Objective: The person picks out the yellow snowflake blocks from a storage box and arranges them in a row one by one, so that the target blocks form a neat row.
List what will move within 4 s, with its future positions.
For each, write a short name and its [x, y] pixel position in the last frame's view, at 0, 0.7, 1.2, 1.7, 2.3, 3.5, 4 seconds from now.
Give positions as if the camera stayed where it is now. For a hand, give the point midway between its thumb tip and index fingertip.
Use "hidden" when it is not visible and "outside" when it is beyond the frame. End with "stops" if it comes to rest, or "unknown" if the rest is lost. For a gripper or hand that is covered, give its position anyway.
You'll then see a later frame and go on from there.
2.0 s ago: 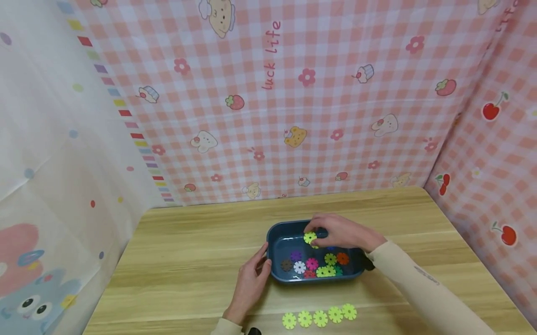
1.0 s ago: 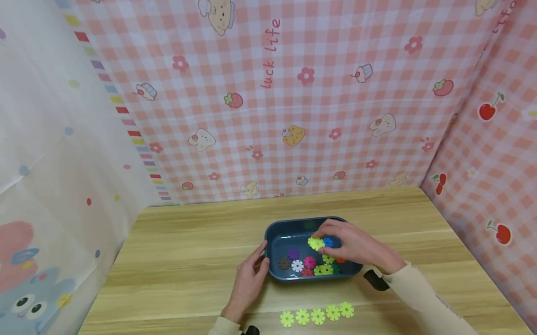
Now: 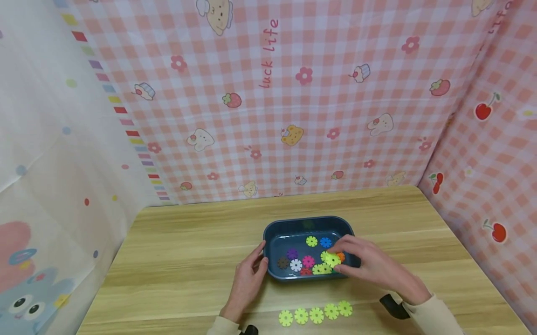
yellow snowflake block: [333, 261] [348, 272] [355, 284] [356, 296] [358, 304] stops
right hand: [326, 257] [340, 270] [346, 280] [348, 291] [348, 298] [351, 301] [352, 281]

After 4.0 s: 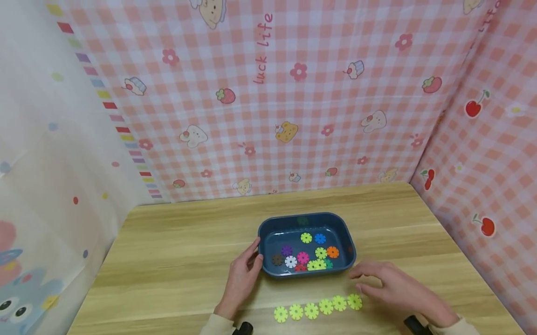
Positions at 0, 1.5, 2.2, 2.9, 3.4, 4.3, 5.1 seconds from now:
yellow snowflake block: [306, 237] [306, 237] [307, 238] [302, 243] [302, 243] [306, 248] [307, 250]
right hand: [346, 277] [305, 236] [301, 236] [298, 238] [298, 241] [300, 246] [303, 248]

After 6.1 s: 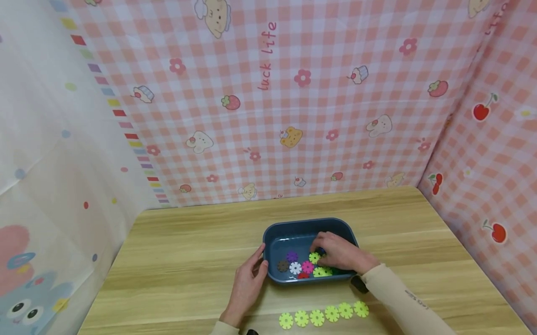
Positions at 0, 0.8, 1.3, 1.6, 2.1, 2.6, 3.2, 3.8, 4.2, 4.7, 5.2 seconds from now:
yellow snowflake block: [315, 258] [314, 257] [315, 252] [320, 251] [332, 255] [345, 259] [359, 269] [368, 281] [373, 290] [376, 300] [375, 302]
right hand: [311, 255] [308, 250] [310, 245] [316, 245] [328, 246] [342, 249] [354, 258] [362, 269] [365, 276] [368, 285] [366, 287]

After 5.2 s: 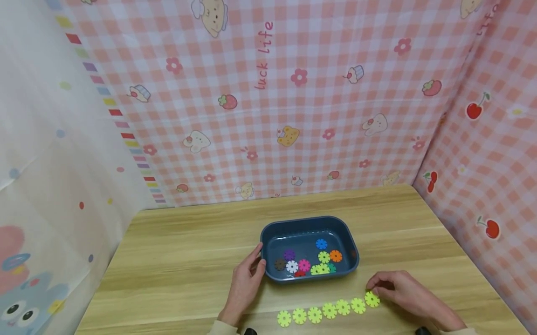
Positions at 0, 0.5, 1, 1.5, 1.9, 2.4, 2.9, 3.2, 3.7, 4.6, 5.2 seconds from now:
yellow snowflake block: [323, 268] [323, 268] [323, 268] [323, 268] [323, 268] [323, 268] [322, 270] [320, 269] [313, 266] stops
right hand: [363, 284] [363, 284] [363, 271] [346, 255] [328, 251] [316, 257] [314, 259] [314, 260] [310, 256] [308, 261] [307, 262]

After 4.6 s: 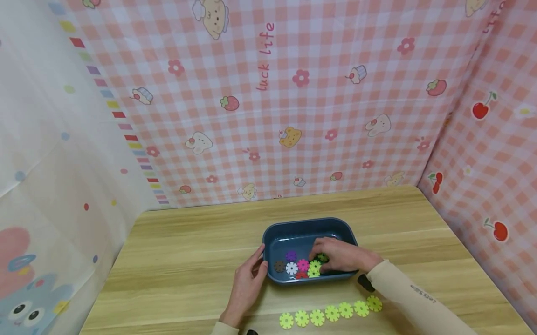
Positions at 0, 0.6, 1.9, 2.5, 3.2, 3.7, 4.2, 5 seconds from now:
yellow snowflake block: [315, 267] [314, 267] [322, 252] [333, 251] [354, 256] [369, 266] [380, 277] [386, 294]
right hand: [310, 263] [310, 263] [317, 250] [328, 249] [347, 254] [362, 263] [373, 273] [378, 287]

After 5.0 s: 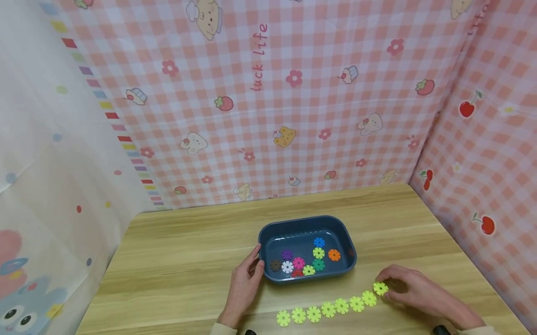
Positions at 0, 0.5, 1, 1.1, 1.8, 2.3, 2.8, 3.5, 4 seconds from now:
right hand: [372, 283] [372, 286] [373, 288] [373, 288] [365, 256] [340, 248] [322, 248] [307, 252] [302, 257]

